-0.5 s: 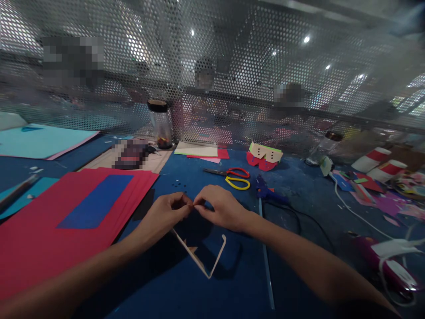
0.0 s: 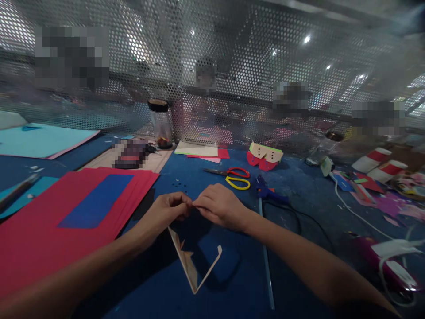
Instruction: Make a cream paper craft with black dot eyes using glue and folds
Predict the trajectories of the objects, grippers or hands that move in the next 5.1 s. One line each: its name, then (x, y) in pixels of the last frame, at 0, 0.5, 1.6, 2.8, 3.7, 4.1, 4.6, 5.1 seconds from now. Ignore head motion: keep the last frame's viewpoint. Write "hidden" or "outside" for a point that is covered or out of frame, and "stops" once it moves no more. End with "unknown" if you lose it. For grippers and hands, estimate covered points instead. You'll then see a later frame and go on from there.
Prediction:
cream paper glasses frame: (185, 260) (184, 261) (182, 258) (183, 258) (174, 263) (179, 262) stops

